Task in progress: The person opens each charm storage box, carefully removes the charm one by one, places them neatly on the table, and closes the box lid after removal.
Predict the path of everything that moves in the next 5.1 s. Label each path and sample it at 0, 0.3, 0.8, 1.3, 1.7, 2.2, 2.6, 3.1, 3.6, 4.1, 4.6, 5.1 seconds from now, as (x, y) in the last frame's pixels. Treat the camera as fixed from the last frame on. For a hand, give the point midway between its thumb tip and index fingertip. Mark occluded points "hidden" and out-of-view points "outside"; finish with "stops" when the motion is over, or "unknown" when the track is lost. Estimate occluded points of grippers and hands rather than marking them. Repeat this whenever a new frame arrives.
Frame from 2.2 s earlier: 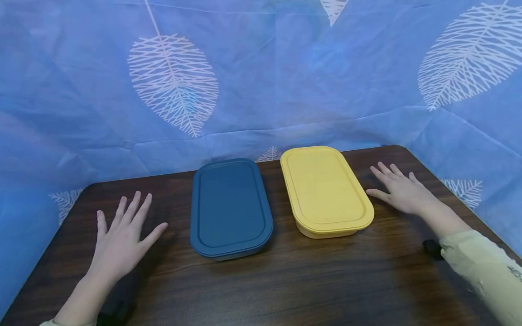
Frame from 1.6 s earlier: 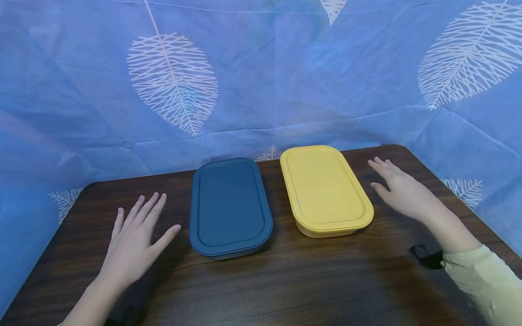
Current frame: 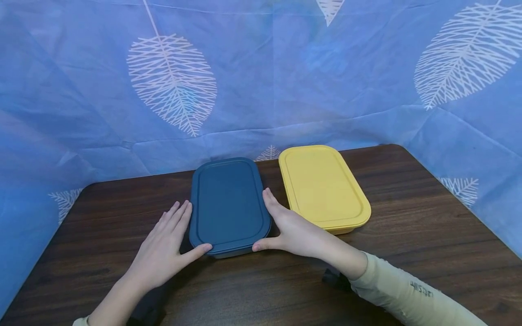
dark blue box lid: (230, 205) (230, 205) (230, 204) (230, 205) (230, 205) (228, 202) (222, 201) (203, 203) (185, 205) (171, 202) (154, 210) (144, 212)

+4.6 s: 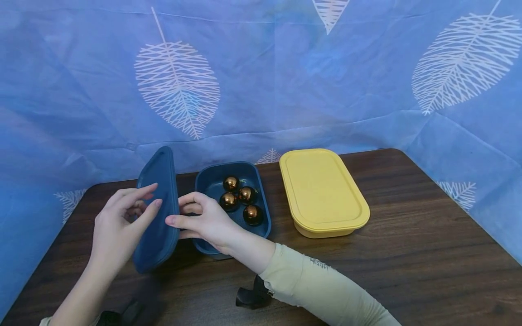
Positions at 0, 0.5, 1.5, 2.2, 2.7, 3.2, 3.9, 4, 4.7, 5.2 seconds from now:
dark blue box lid: (157, 209) (148, 211) (117, 230) (94, 233) (94, 241) (100, 246) (101, 246) (101, 246) (97, 248) (97, 248)
left hand: (164, 194) (161, 184) (106, 194) (54, 218) (56, 235) (60, 249) (64, 251) (65, 250) (117, 208) (188, 198)
right hand: (178, 210) (159, 211) (138, 242) (133, 269) (134, 262) (133, 261) (131, 263) (129, 264) (144, 244) (205, 210)

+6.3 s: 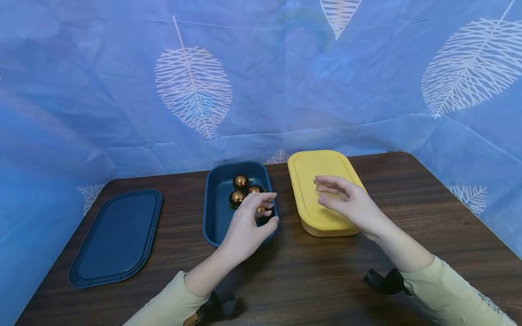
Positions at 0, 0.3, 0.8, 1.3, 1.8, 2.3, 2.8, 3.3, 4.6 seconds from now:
yellow box lid: (331, 187) (331, 187) (331, 187) (331, 190) (330, 190) (331, 189) (331, 186) (326, 183) (277, 176)
left hand: (283, 206) (297, 205) (316, 212) (317, 212) (315, 211) (316, 210) (316, 210) (309, 209) (253, 208)
right hand: (323, 188) (333, 184) (349, 182) (362, 180) (363, 182) (364, 180) (365, 177) (363, 171) (314, 162)

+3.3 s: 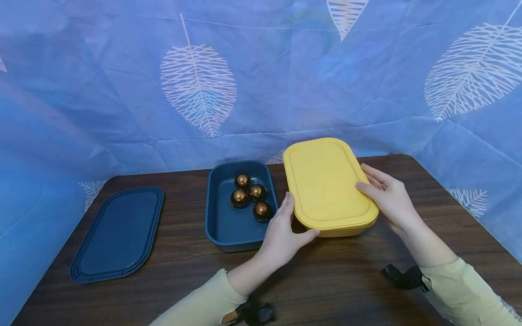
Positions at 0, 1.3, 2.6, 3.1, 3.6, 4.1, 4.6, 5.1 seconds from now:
yellow box lid: (329, 183) (281, 175) (181, 192) (158, 205) (156, 212) (160, 217) (161, 219) (164, 223)
left hand: (311, 209) (257, 207) (196, 177) (161, 182) (129, 190) (133, 204) (132, 210) (135, 214)
right hand: (366, 172) (318, 163) (202, 190) (168, 214) (160, 240) (173, 250) (173, 257) (175, 260)

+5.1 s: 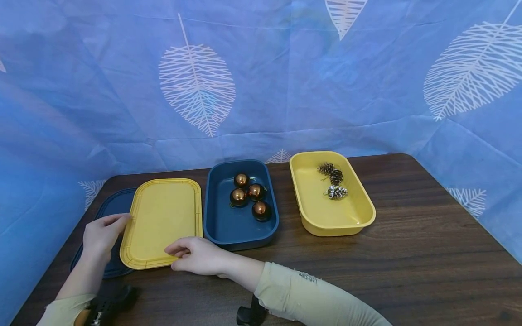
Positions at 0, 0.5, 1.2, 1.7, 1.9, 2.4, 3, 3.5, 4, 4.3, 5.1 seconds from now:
dark blue box lid: (116, 240) (116, 240) (116, 240) (112, 231) (109, 232) (104, 232) stops
yellow box lid: (163, 223) (168, 223) (169, 223) stops
left hand: (134, 214) (142, 216) (145, 218) (144, 219) (141, 219) (129, 223) (127, 224) (131, 217) (167, 199) (190, 196) (219, 209)
right hand: (174, 260) (176, 260) (177, 262) (176, 263) (176, 263) (179, 266) (183, 268) (177, 267) (181, 257) (197, 242) (234, 201)

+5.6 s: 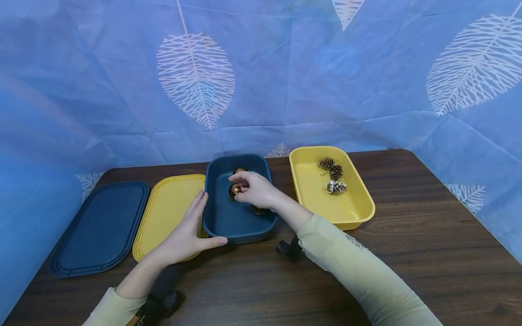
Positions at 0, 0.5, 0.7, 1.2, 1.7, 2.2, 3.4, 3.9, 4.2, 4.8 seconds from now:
shiny bronze ball ornament: (237, 191) (238, 192) (236, 194) (235, 197) (223, 209) (223, 202) (231, 264) (229, 264) (230, 262) (240, 259)
right hand: (237, 188) (240, 189) (241, 191) (240, 194) (226, 208) (230, 203) (238, 263) (235, 261) (235, 260) (242, 242)

